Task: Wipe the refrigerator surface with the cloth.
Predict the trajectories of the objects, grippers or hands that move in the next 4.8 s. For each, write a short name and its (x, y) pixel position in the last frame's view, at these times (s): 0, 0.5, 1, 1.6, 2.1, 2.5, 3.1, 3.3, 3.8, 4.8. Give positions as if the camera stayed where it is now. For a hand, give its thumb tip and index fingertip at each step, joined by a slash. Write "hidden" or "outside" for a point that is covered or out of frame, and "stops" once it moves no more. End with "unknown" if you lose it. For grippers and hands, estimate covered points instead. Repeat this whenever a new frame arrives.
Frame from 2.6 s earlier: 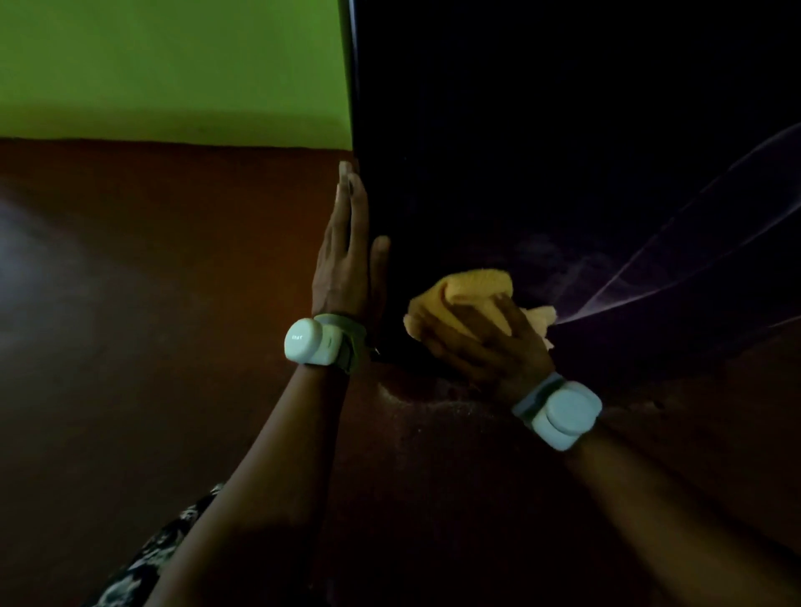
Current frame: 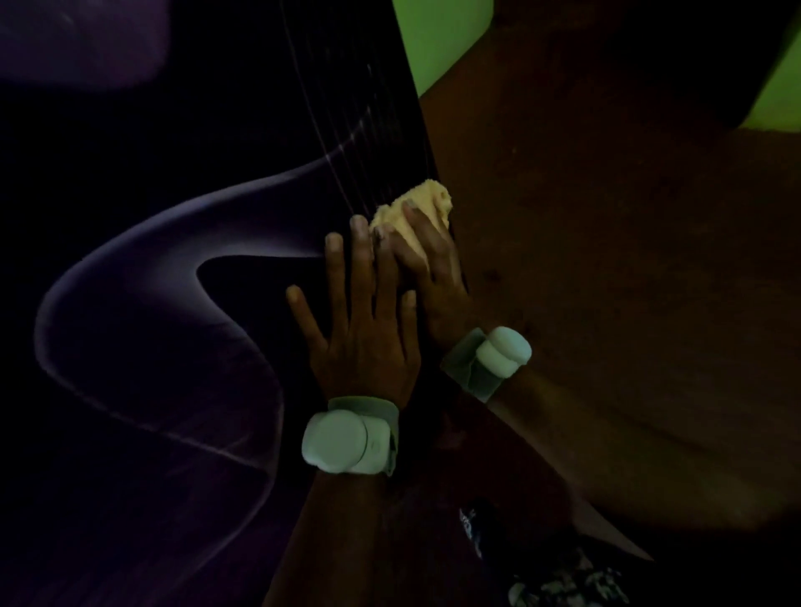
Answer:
yellow-orange cloth: (416, 215) (435, 236) (450, 252) (449, 280) (427, 322) (354, 208) hidden hidden hidden hidden

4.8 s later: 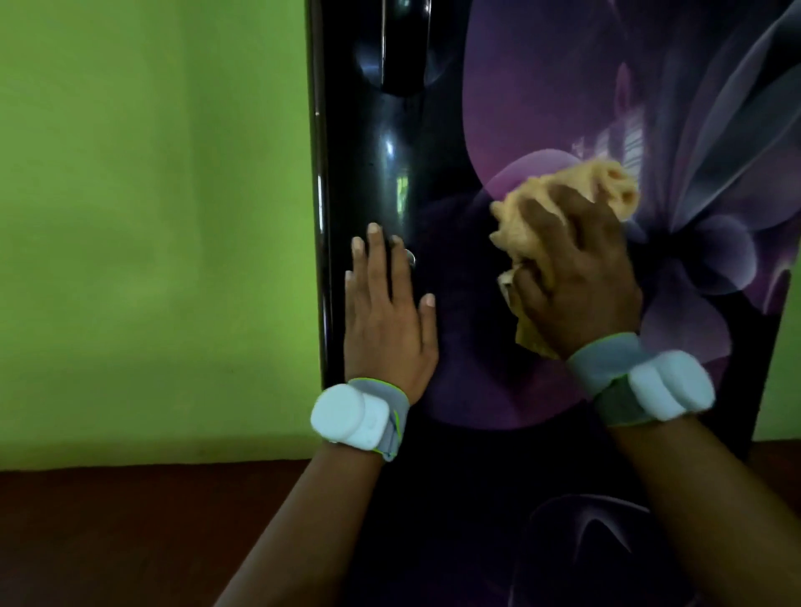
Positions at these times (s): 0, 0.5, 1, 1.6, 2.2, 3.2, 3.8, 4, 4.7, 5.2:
yellow-orange cloth: (557, 232) (537, 98) outside outside outside outside outside outside outside outside
left hand: (427, 297)/(394, 246) (477, 115)/(459, 65) outside outside outside outside outside outside outside outside
right hand: (517, 267)/(522, 212) (517, 95)/(523, 42) outside outside outside outside/(323, 23) outside outside outside outside

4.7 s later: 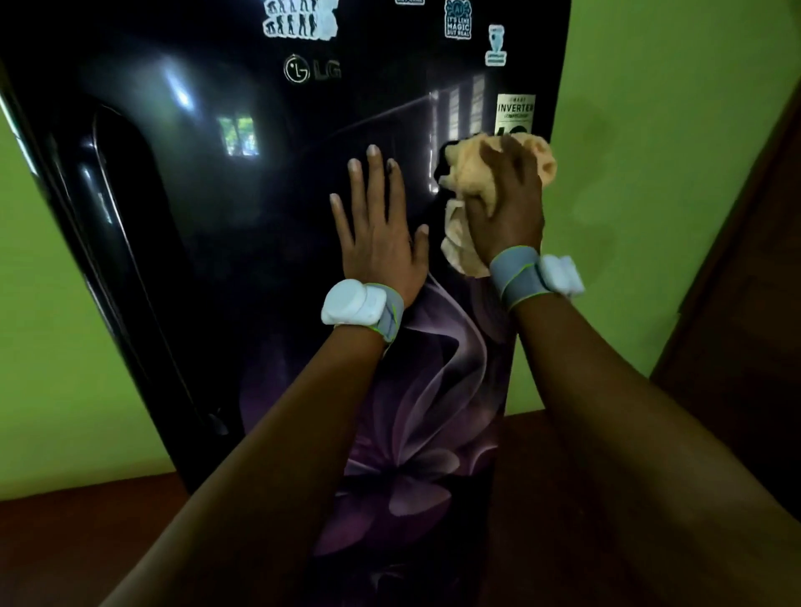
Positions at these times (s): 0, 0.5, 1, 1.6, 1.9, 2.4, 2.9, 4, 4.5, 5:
yellow-orange cloth: (486, 188) (439, 348) (330, 395) (272, 462) (268, 470) (266, 425) (273, 509) (233, 477) (290, 476) (268, 439)
left hand: (419, 227)/(386, 165) (431, 293)/(410, 249) (326, 321)/(323, 299) (218, 353)/(235, 325) (248, 373)/(256, 333) (220, 302)/(230, 313) (255, 351)/(234, 328) (174, 267)/(211, 296) (221, 334)/(236, 278) (241, 356)/(236, 361)
right hand: (474, 199)/(487, 159) (436, 317)/(446, 297) (310, 332)/(331, 320) (296, 368)/(271, 351) (255, 351)/(234, 325) (271, 349)/(306, 327) (282, 296)/(264, 297) (244, 390)/(277, 361) (237, 344)/(255, 344) (313, 361)/(326, 335)

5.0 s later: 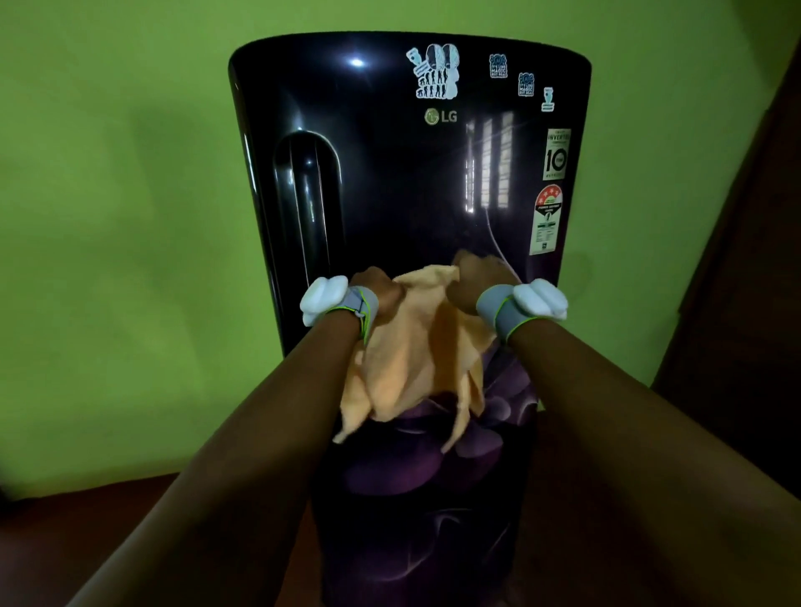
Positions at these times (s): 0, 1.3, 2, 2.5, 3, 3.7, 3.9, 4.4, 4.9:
yellow-orange cloth: (417, 344) (428, 329) (432, 327) (462, 231) (323, 164) (316, 210) (320, 225) (321, 345) (333, 192)
left hand: (401, 290)/(389, 299) (419, 277)/(386, 266) (432, 288)/(416, 262) (447, 247)/(463, 232) (265, 187)/(261, 182) (289, 205)/(286, 192) (304, 207)/(294, 196) (324, 222)/(300, 204) (270, 145)/(277, 128)
right hand: (452, 289)/(453, 277) (448, 280)/(475, 268) (428, 292)/(428, 287) (455, 212)/(497, 193) (273, 167)/(282, 136) (296, 205)/(334, 178) (303, 215)/(333, 212) (304, 332)/(348, 309) (299, 199)/(303, 162)

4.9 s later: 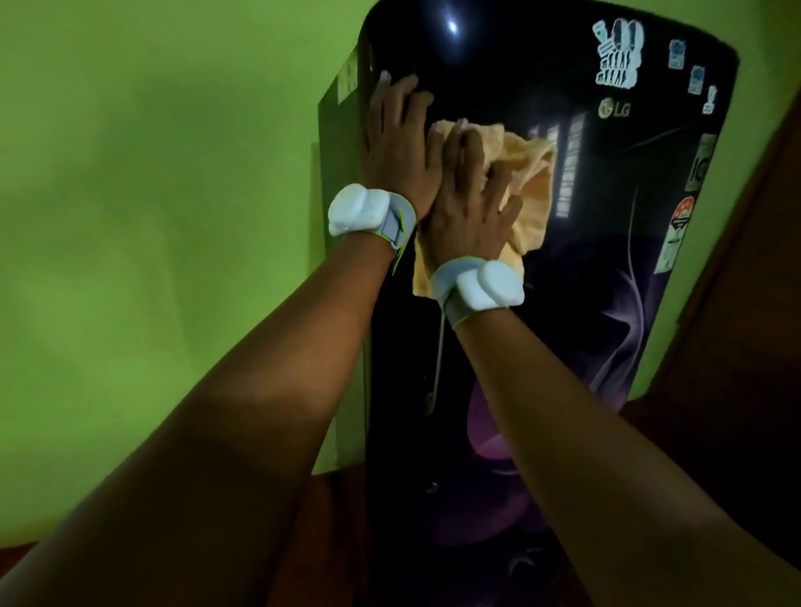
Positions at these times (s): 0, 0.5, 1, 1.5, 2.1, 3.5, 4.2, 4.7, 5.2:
yellow-orange cloth: (494, 194) (438, 267) (430, 295) (408, 339) (383, 305) (405, 382) (413, 414) (424, 421) (464, 442)
left hand: (433, 127)/(428, 106) (452, 124)/(466, 95) (442, 172)/(456, 122) (420, 238)/(437, 193) (413, 195)/(433, 169) (408, 223)/(432, 192) (423, 250)/(437, 217) (466, 271)/(445, 248) (479, 356)/(453, 314)
right hand: (440, 200)/(459, 153) (384, 252)/(406, 221) (382, 277)/(426, 256) (380, 325)/(408, 296) (359, 273)/(413, 250) (384, 397)/(417, 364) (398, 419)/(403, 382) (407, 431)/(397, 398) (421, 481)/(421, 460)

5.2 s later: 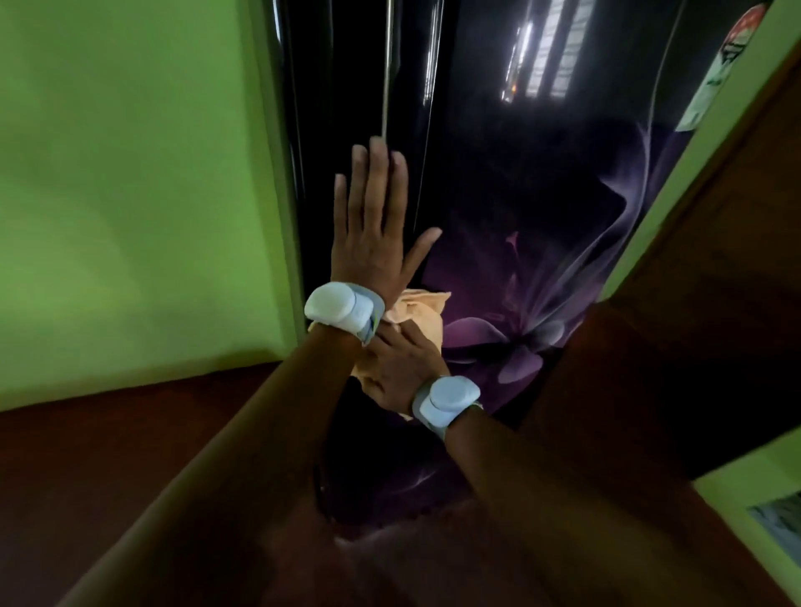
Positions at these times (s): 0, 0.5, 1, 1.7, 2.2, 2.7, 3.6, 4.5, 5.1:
yellow-orange cloth: (413, 328) (388, 384) (441, 396) (517, 354) (450, 327) (447, 342) (415, 388) (522, 413) (514, 364)
left hand: (435, 219)/(402, 149) (391, 334)/(386, 301) (397, 385)/(378, 344) (477, 356)/(472, 321) (374, 339)/(355, 305) (375, 339)/(358, 307) (371, 364)/(361, 321) (510, 398)/(512, 370) (484, 369)/(470, 334)
right hand: (361, 367)/(361, 345) (336, 409)/(343, 378) (400, 388)/(416, 359) (489, 349)/(512, 312) (401, 334)/(404, 300) (413, 349)/(405, 321) (369, 404)/(358, 383) (495, 401)/(508, 382) (489, 362)/(498, 336)

